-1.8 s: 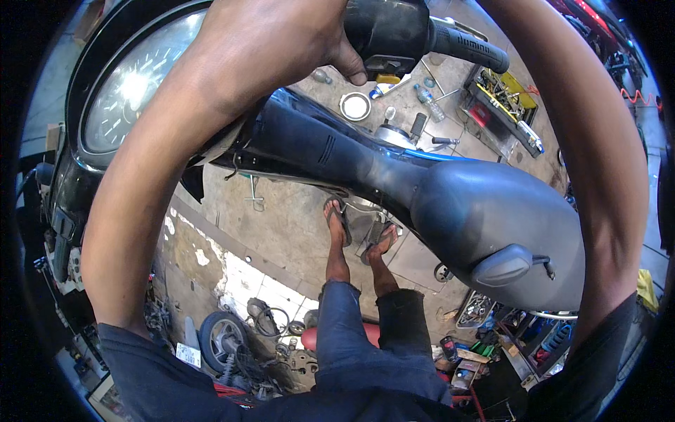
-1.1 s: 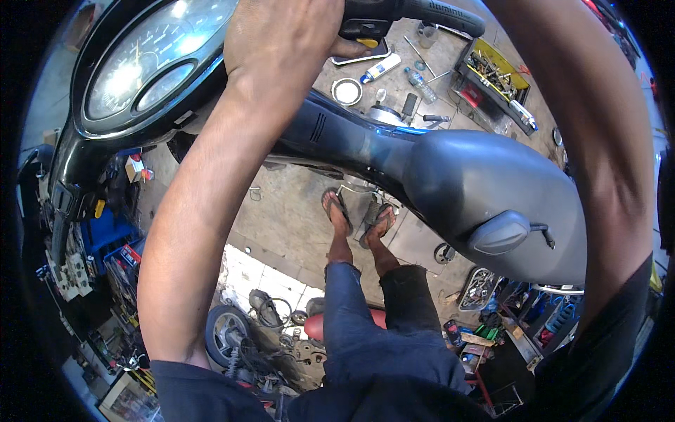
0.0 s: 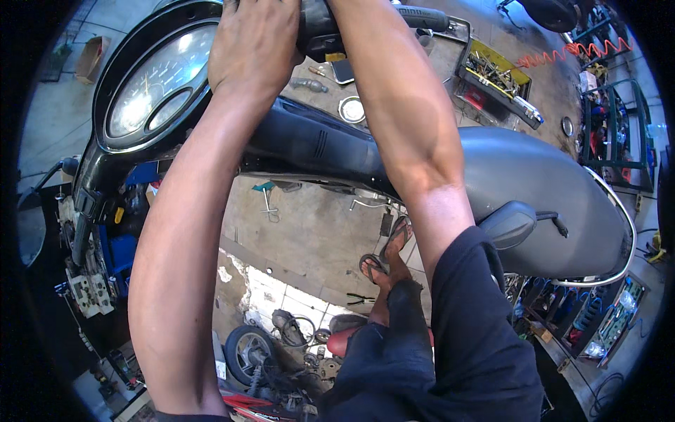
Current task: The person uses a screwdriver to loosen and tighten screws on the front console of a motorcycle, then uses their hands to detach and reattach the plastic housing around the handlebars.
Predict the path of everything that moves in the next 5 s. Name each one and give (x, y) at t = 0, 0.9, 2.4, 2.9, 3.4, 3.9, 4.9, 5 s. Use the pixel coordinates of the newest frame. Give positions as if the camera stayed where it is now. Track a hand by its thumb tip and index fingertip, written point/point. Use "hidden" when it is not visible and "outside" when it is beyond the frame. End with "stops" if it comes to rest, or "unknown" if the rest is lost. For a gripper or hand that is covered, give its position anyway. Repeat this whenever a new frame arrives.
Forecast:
black-handled metal scissors: hidden hidden (463, 42) (425, 23) outside outside stops
black plastic handlebar housing: (200, 65) (201, 65) (213, 39) (213, 37) (209, 34) (213, 40) (210, 34) (209, 34)
left hand: (287, 38)/outside (282, 45)/outside (282, 39)/outside (274, 36)/outside (278, 31)/outside (276, 36)/outside (278, 45)/outside (275, 44)/outside
right hand: outside outside (469, 46)/(463, 40) (431, 34)/(434, 18) outside outside (407, 7)/outside (409, 3)/outside

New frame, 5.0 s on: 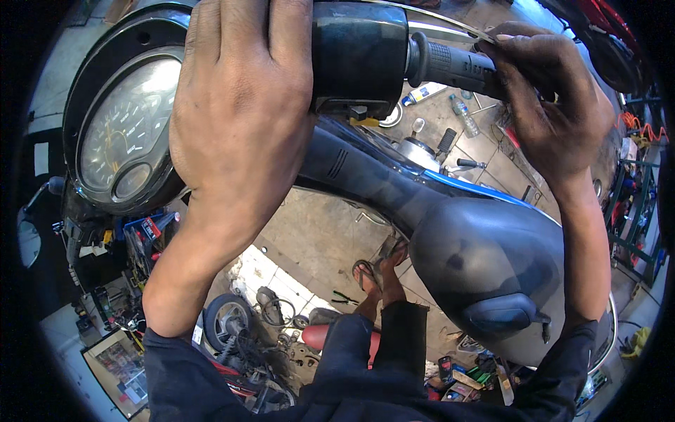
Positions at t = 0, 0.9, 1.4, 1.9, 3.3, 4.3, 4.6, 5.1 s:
black-handled metal scissors: (485, 38) (480, 124) (538, 94) hidden hidden outside (477, 266) (250, 331)
black plastic handlebar housing: (174, 69) (188, 67) (184, 67) (197, 63) (248, 64) (180, 115) stops
left hand: (285, 74)/outside (281, 58)/outside (288, 58)/outside (328, 139)/(298, 57) (384, 39)/(348, 48) (347, 210)/(331, 180) (289, 293)/(286, 290) (77, 219)/(87, 200)
right hand: (502, 60)/(503, 40) (476, 142)/(489, 123) (529, 114)/(545, 91) outside (231, 4)/(250, 15) outside (437, 301)/(460, 267) (255, 346)/(253, 331)

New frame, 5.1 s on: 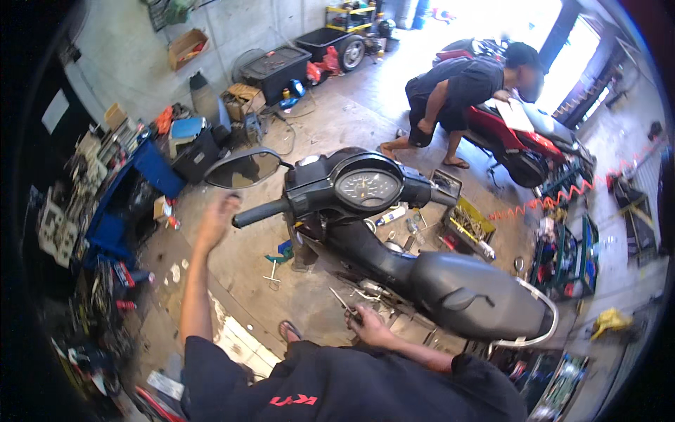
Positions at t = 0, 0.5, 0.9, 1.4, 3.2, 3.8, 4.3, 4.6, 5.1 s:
black-handled metal scissors: (348, 308) (320, 318) (304, 290) (278, 235) (321, 174) (279, 157) (290, 124) (324, 131) (342, 119)
black plastic handlebar housing: (353, 185) (353, 185) (353, 185) (353, 185) (363, 182) (356, 182) (347, 173) (349, 174) (342, 177)
left hand: (230, 201)/(235, 197) (294, 286)/(300, 268) (264, 297)/(279, 294) (290, 177)/(291, 174) (399, 141)/(398, 145) (406, 147)/(395, 146) (399, 146)/(390, 143) (403, 144)/(393, 146) (399, 144)/(389, 148)
right hand: (348, 319)/(350, 307) (316, 323)/(321, 316) (284, 293)/(291, 288) (277, 228)/(286, 233) (324, 175)/(323, 177) (284, 162)/(279, 162) (296, 124)/(284, 126) (325, 131)/(322, 130) (346, 124)/(336, 126)

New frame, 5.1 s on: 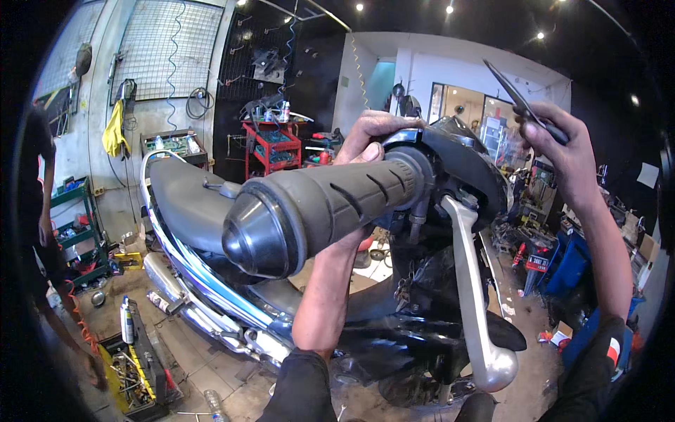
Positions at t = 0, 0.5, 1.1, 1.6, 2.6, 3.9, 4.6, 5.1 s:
black-handled metal scissors: (525, 109) (496, 114) (506, 134) (502, 121) (516, 106) (524, 126) (525, 131) (522, 135)
black plastic handlebar housing: (454, 164) (465, 138) (439, 136) (432, 126) (446, 136) (435, 130) (437, 135) (441, 136)
left hand: (377, 143)/(408, 122) (452, 130)/(459, 108) (469, 120)/(465, 101) (471, 119)/(455, 99) (510, 94)/(498, 111) (486, 80)/(485, 100) (478, 67)/(476, 87) (484, 75)/(481, 94)
right hand: (524, 131)/(517, 114) (499, 160)/(492, 122) (501, 160)/(501, 130) (511, 135)/(502, 123) (529, 114)/(505, 109) (534, 133)/(526, 128) (537, 136)/(530, 127) (532, 141)/(530, 133)

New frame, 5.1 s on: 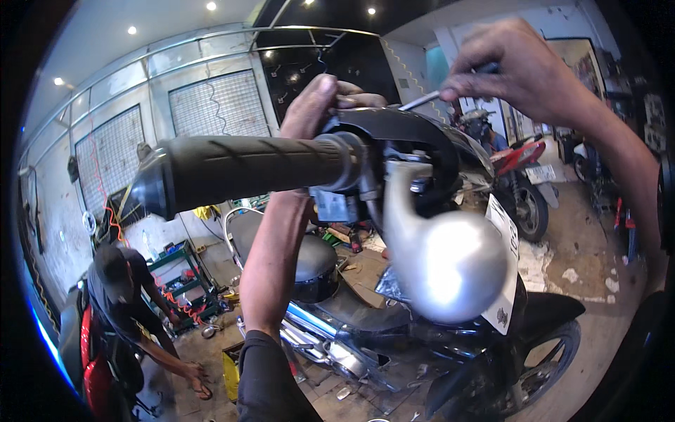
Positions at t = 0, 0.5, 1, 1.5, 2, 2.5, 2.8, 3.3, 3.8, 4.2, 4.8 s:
black-handled metal scissors: (439, 94) (461, 93) (429, 109) (431, 106) (422, 112) (424, 108) (430, 106) (424, 105) (423, 100) (431, 95) (438, 89)
black plastic handlebar housing: (401, 132) (395, 134) (385, 140) (397, 137) (396, 138) (401, 137) (401, 136) (399, 135) (396, 135) (400, 129) (407, 131)
left hand: (324, 74)/(343, 91) (340, 71)/(355, 92) (306, 79)/(337, 101) (327, 76)/(349, 93) (324, 82)/(341, 99) (297, 72)/(359, 102) (328, 80)/(385, 111) (333, 92)/(377, 108) (335, 95)/(379, 106) (334, 77)/(386, 99) (359, 79)/(387, 103)
right hand: (454, 93)/(457, 82) (458, 94)/(460, 87) (443, 111)/(444, 102) (448, 114)/(460, 103) (438, 126)/(456, 120) (432, 109)/(452, 106) (452, 109)/(464, 99) (442, 107)/(463, 103) (443, 111)/(469, 95) (460, 100)/(480, 84) (457, 99)/(479, 84)

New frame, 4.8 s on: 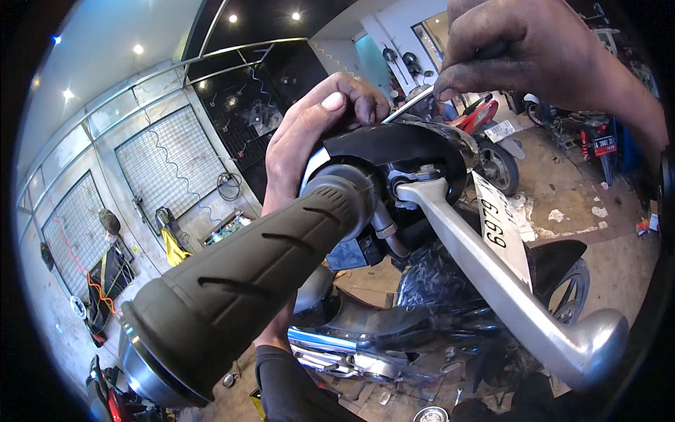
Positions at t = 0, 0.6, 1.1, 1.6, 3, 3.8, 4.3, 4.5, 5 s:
black-handled metal scissors: (426, 94) (396, 116) (400, 116) (396, 126) (385, 117) (473, 76) (387, 76) (393, 72) (352, 101)
black plastic handlebar housing: (395, 146) (376, 157) (385, 151) (387, 155) (371, 152) (375, 153) (370, 146) stops
left hand: (330, 98)/(362, 118) (311, 97)/(337, 126) (319, 96)/(355, 120) (323, 95)/(354, 122) (273, 168)/(336, 131) (261, 153)/(306, 133) (266, 153)/(294, 134) (274, 154)/(298, 140) (288, 149)/(309, 139)
right hand: (451, 103)/(467, 81) (434, 119)/(452, 97) (430, 119)/(453, 99) (439, 119)/(469, 109) (385, 146)/(363, 128) (476, 92)/(456, 67) (392, 103)/(381, 81) (386, 93)/(369, 77) (361, 123)/(344, 119)

